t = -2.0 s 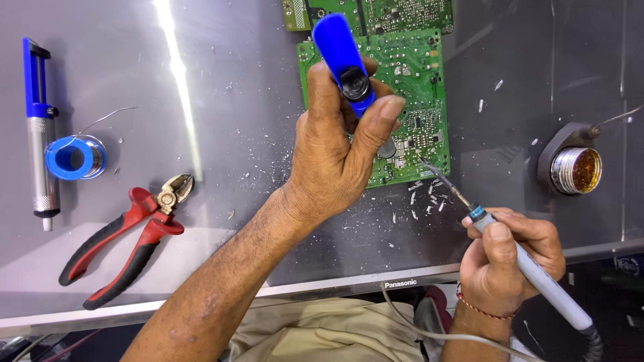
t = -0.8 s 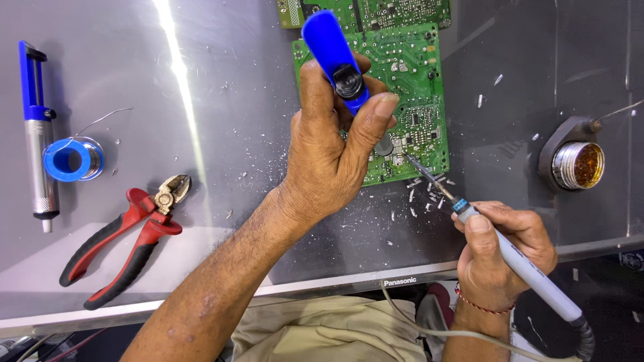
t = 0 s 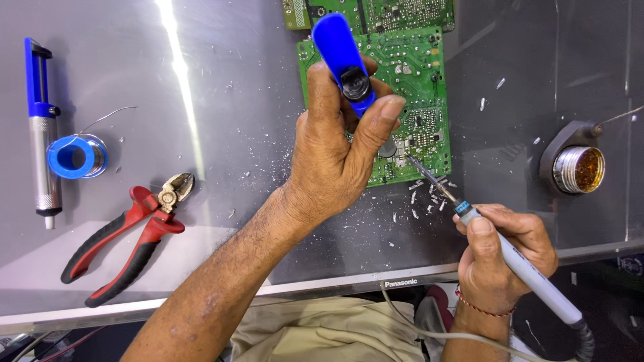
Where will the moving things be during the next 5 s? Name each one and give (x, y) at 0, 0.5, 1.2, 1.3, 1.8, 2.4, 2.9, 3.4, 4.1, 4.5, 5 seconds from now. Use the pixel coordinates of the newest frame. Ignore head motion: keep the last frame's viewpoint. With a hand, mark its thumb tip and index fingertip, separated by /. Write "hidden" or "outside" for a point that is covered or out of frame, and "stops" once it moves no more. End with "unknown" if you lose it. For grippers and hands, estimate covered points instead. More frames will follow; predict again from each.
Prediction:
soldering iron with gray handle: (495, 237) (496, 238) (518, 211) (517, 212) (520, 204) (522, 208) (523, 204) (523, 202) (527, 199) (529, 181) (530, 184)
right hand: (477, 221)/(488, 220) (477, 221)/(488, 219) (502, 196)/(509, 196) (502, 198)/(506, 198) (506, 191)/(510, 188) (504, 192)/(510, 191) (499, 195)/(508, 186) (496, 195)/(509, 184) (508, 188)/(515, 178) (509, 172)/(519, 162) (502, 172)/(512, 164)

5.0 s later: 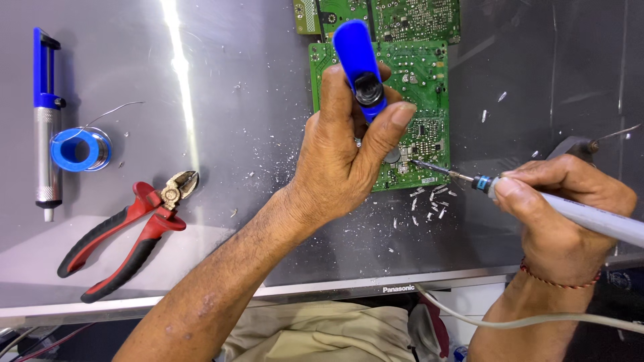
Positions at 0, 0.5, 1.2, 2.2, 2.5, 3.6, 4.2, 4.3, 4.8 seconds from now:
blue and silver desoldering pump: (370, 102) (353, 87) (336, 88) (385, 75) (379, 76) (395, 83) (400, 90) (371, 74) (381, 81)
soldering iron with gray handle: (529, 196) (528, 200) (524, 205) (534, 196) (532, 186) (530, 198) (533, 201) (536, 204) (522, 224)
left hand: (402, 113)/(382, 82) (382, 89)/(359, 59) (301, 46)/(365, 99) (423, 43)/(403, 24) (403, 60)/(394, 44) (429, 92)/(410, 66) (431, 99)/(413, 82) (397, 63)/(382, 46) (416, 80)/(394, 60)
right hand: (503, 183)/(513, 176) (496, 185)/(509, 178) (497, 188)/(508, 181) (506, 179)/(512, 175) (515, 175)/(516, 170) (515, 187)/(523, 178) (517, 190)/(523, 182) (525, 196)/(530, 187) (511, 207)/(514, 209)

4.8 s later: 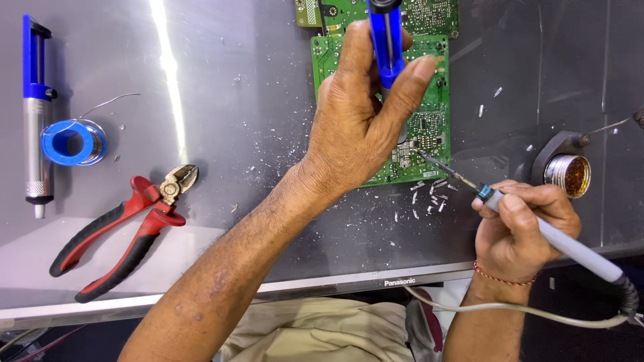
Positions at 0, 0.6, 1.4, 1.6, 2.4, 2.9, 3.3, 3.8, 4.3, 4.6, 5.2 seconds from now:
soldering iron with gray handle: (521, 215) (517, 215) (516, 215) (514, 217) (501, 217) stops
right hand: (510, 199)/(513, 201) (503, 199)/(508, 201) (502, 196)/(505, 204) (500, 201)/(503, 205) (488, 199)/(492, 201) (487, 199)/(491, 201) (485, 199)/(490, 203) stops

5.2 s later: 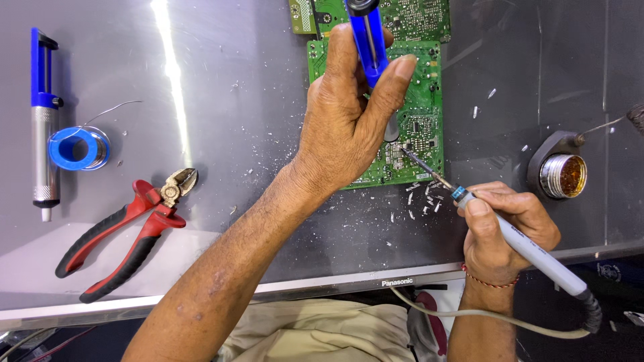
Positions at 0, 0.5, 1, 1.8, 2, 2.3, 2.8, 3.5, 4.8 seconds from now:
soldering iron with gray handle: (492, 220) (491, 220) (499, 212) (502, 206) (505, 206) (502, 205) stops
right hand: (475, 200)/(483, 203) (476, 201)/(483, 203) (483, 194)/(489, 198) (490, 192)/(494, 199) (493, 190)/(496, 197) (489, 190)/(491, 194) (489, 192)/(494, 198) stops

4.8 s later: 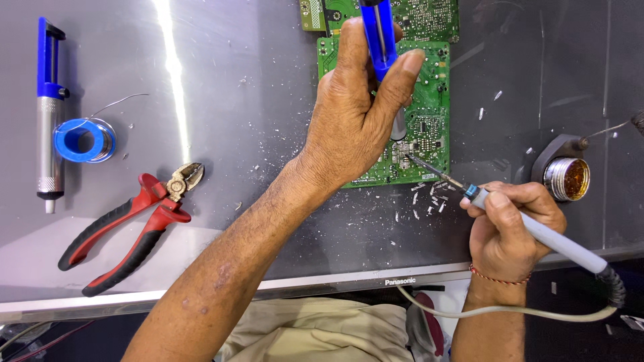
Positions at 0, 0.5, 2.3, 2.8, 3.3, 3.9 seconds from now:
blue and silver desoldering pump: (384, 65) (385, 65) hidden hidden hidden (303, 97)
soldering iron with gray handle: (507, 211) (510, 215) (542, 224) (534, 216) (535, 217) (531, 208)
left hand: (413, 62)/(396, 47) (413, 63)/(396, 46) (524, 228)/(531, 215) (452, 215)/(459, 205) unknown
right hand: (495, 197)/(499, 197) (499, 202)/(504, 201) (528, 198)/(527, 200) (525, 193)/(523, 194) (527, 193)/(523, 193) (522, 185)/(521, 181)

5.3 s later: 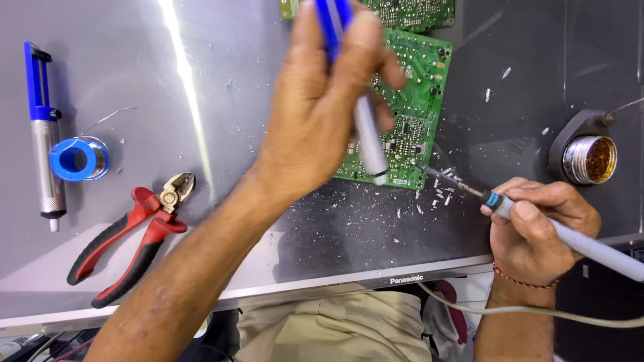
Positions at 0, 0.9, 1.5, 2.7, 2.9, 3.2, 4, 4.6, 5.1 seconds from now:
blue and silver desoldering pump: (352, 75) (385, 96) (383, 96) (303, 64) (276, 77) (311, 92) (387, 97) (405, 113) (409, 120)
left hand: (364, 31)/(367, 29) (417, 114)/(392, 71) (419, 109)/(394, 68) (287, 22)/(324, 57) (197, 0)/(306, 76) (258, 25)/(355, 45) (427, 108)/(401, 64) (442, 140)/(414, 89) (446, 149)/(412, 114)
right hand: (517, 209)/(517, 198) (508, 217)/(508, 207) stops

